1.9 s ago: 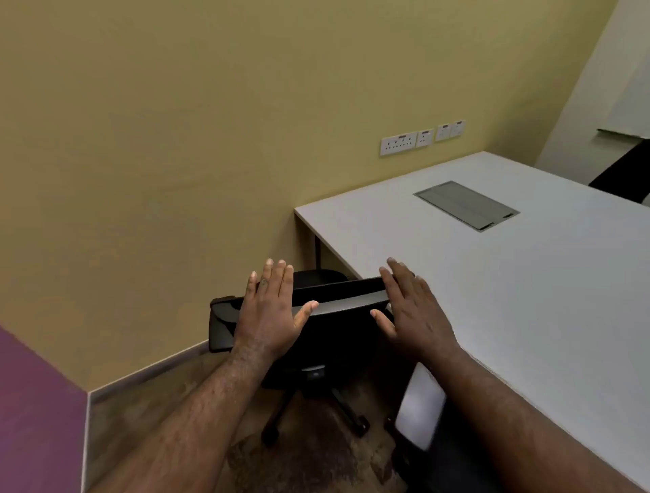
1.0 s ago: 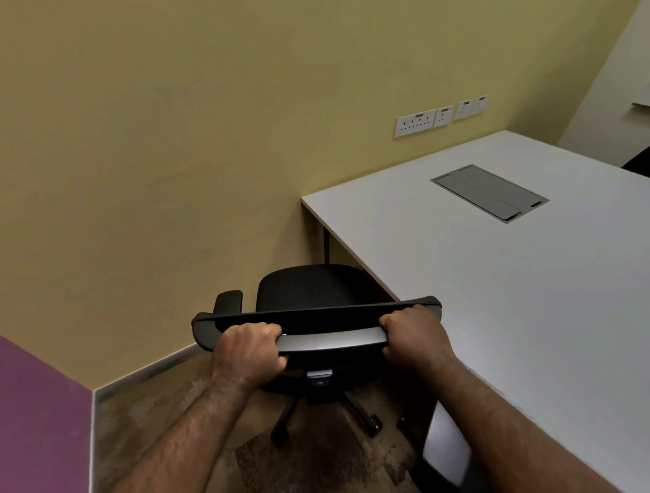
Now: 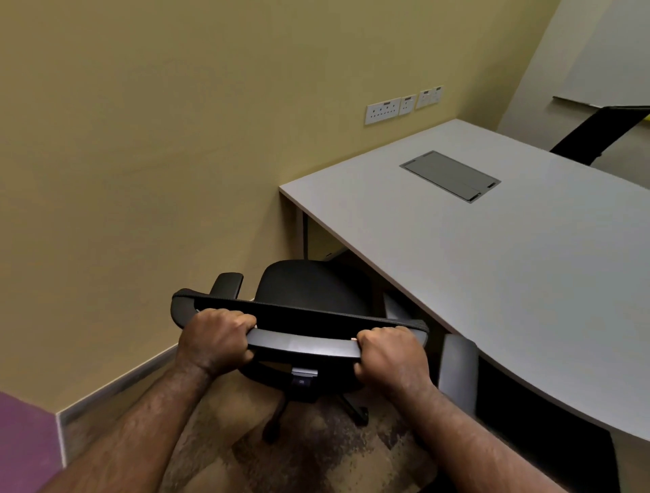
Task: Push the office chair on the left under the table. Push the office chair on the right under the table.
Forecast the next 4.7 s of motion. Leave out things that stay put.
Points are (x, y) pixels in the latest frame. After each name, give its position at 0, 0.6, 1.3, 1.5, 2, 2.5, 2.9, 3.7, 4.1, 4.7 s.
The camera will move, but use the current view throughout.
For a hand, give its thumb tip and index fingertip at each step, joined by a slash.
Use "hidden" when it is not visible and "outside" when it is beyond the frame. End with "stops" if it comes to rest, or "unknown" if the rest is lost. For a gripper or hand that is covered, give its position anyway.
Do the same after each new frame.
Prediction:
black mesh office chair: (303, 341) (315, 314) (329, 290) (328, 286) (324, 275) (332, 262) (328, 255) (332, 255) (336, 265) (336, 265)
left hand: (237, 363)/(240, 344) (251, 313)/(257, 297) (271, 267)/(279, 254) (276, 253)/(281, 243) (274, 229)/(279, 222) (288, 204)/(291, 201) (286, 191)/(289, 187) (289, 191)/(290, 183) (325, 191)/(330, 169) (426, 224)/(443, 182)
right hand: (356, 357)/(362, 354) (358, 323)/(364, 322) (361, 285)/(368, 284) (358, 276)/(364, 275) (343, 255)/(347, 257) (344, 234)/(350, 235) (333, 221)/(336, 222) (331, 219)/(344, 214) (363, 213)/(409, 194) (469, 264)/(538, 249)

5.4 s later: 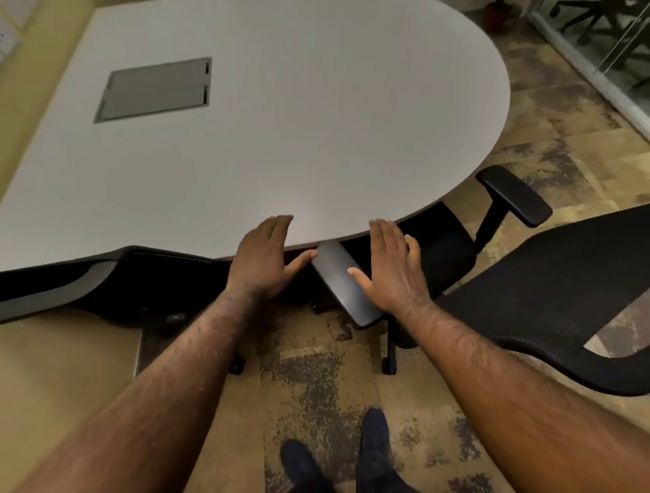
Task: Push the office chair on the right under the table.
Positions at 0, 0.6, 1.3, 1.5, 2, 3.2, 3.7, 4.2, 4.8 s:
left hand: (314, 250)/(289, 219) (333, 272)/(314, 266) (341, 266)/(341, 275) (345, 267)/(345, 277) (345, 272)/(345, 280) (332, 289)/(327, 290) (339, 284)/(315, 246) (409, 256)/(372, 200) (645, 257)/(573, 191)
right hand: (350, 268)/(378, 223) (334, 302)/(371, 267) (335, 306)/(369, 274) (336, 308)/(369, 274) (337, 312)/(368, 279) (343, 301)/(374, 275) (374, 256)/(398, 226) (506, 213)/(545, 166) outside

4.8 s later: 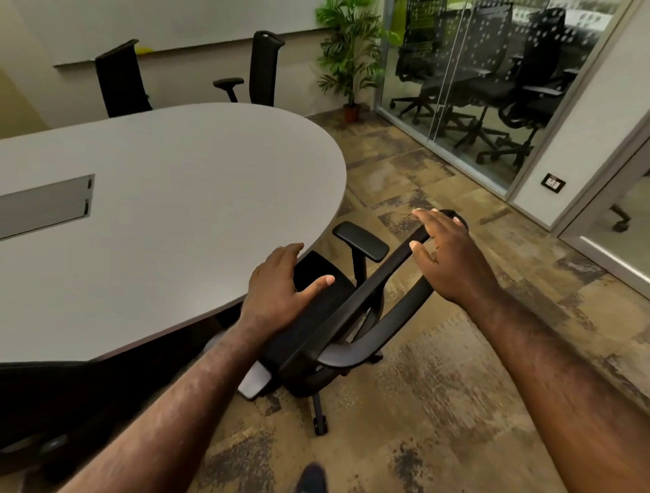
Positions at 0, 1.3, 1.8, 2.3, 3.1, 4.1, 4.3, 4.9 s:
black mesh office chair: (340, 320) (357, 301) (365, 302) (360, 311) (404, 276) (353, 306) (351, 311) (351, 315)
left hand: (332, 273)/(304, 240) (417, 297)/(390, 304) (417, 309)/(379, 336) (387, 329)/(338, 353) (395, 247)/(360, 246) (375, 253)/(355, 233) (376, 261)/(356, 237) (382, 263)/(357, 239)
right hand: (417, 239)/(419, 207) (453, 265)/(450, 251) (446, 271)/(452, 259) (430, 301)/(438, 289) (436, 198)/(434, 196) (371, 247)/(373, 248) (366, 247)/(367, 250) (365, 247)/(361, 254)

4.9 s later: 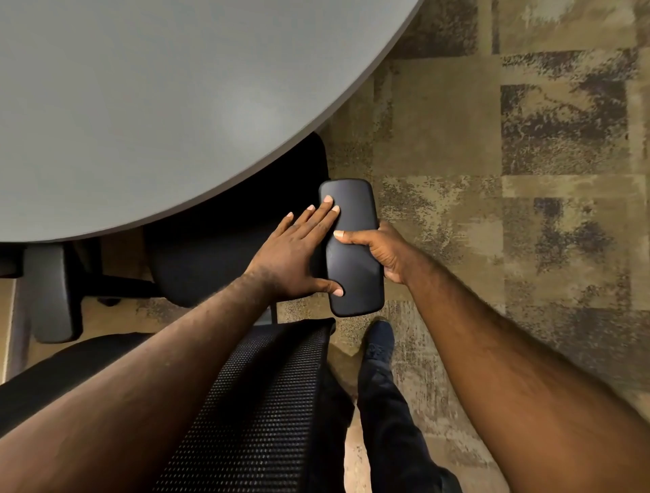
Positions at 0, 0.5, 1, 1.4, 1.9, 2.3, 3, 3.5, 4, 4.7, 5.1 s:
black mesh office chair: (254, 335) (263, 334) (224, 343) (224, 343) (224, 343) (224, 343) (179, 358) (188, 363) (183, 359) (154, 315) (126, 294)
left hand: (345, 293)/(335, 205) (347, 292)/(338, 212) (337, 295)/(323, 209) (305, 285)/(263, 160) (79, 471)/(52, 226) unknown
right hand: (334, 240)/(341, 229) (336, 244)/(346, 234) (352, 242)/(382, 201) (339, 228)/(363, 151) (259, 285)/(282, 133) outside unknown

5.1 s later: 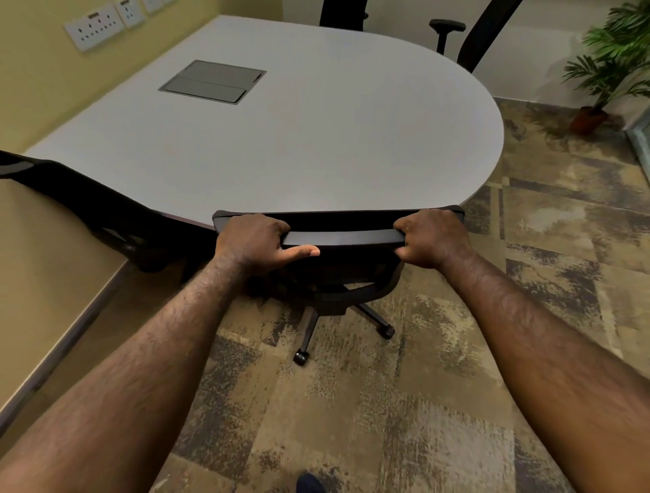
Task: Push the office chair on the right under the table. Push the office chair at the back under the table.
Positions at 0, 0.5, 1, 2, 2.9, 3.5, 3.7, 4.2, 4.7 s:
black mesh office chair: (340, 259) (340, 245) (336, 246) (423, 237) (423, 237) hidden hidden hidden hidden
left hand: (319, 248)/(271, 246) (323, 226)/(278, 228) (321, 232)/(288, 222) (511, 165)/(480, 109) (561, 82)/(538, 46) (596, 56)/(572, 28) (597, 47)/(572, 22) (582, 20)/(559, 3) outside
right hand: (397, 250)/(406, 243) (396, 230)/(406, 224) (385, 237)/(401, 211) (569, 175)/(611, 121) (637, 94)/outside outside (649, 59)/outside (624, 27)/(646, 1) outside

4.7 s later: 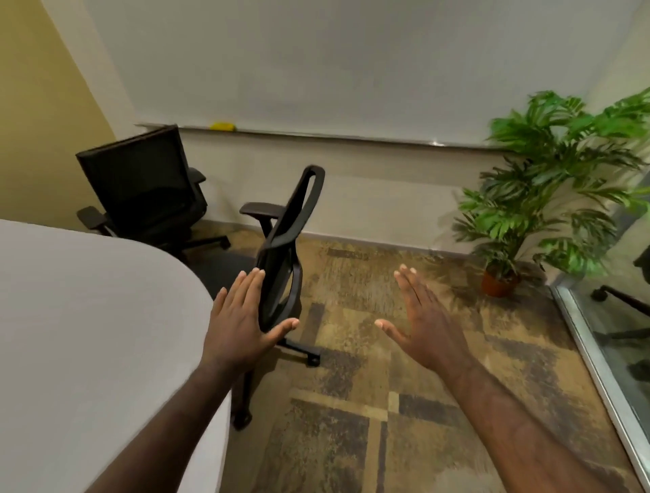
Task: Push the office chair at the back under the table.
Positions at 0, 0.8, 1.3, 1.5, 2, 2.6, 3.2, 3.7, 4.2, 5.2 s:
black mesh office chair: (269, 269) (269, 269) (269, 269) (269, 269) (269, 269) (269, 269) (261, 253) (260, 254) (261, 254) (260, 237)
left hand: (294, 318)/(260, 270) (307, 195)/(273, 182) (296, 160)/(264, 155) (297, 150)/(266, 147) (283, 146)/(260, 146) (263, 167)/(247, 171) (269, 201)/(254, 215) (276, 205)/(264, 222) (277, 215)/(265, 232) (265, 212)/(241, 227)
right hand: (379, 320)/(400, 271) (361, 189)/(367, 167) (334, 150)/(333, 136) (329, 143)/(325, 130) (302, 138)/(294, 126) (273, 158)/(263, 150) (259, 199)/(257, 201) (254, 209)/(259, 215) (254, 214)/(260, 222) (251, 207)/(246, 205)

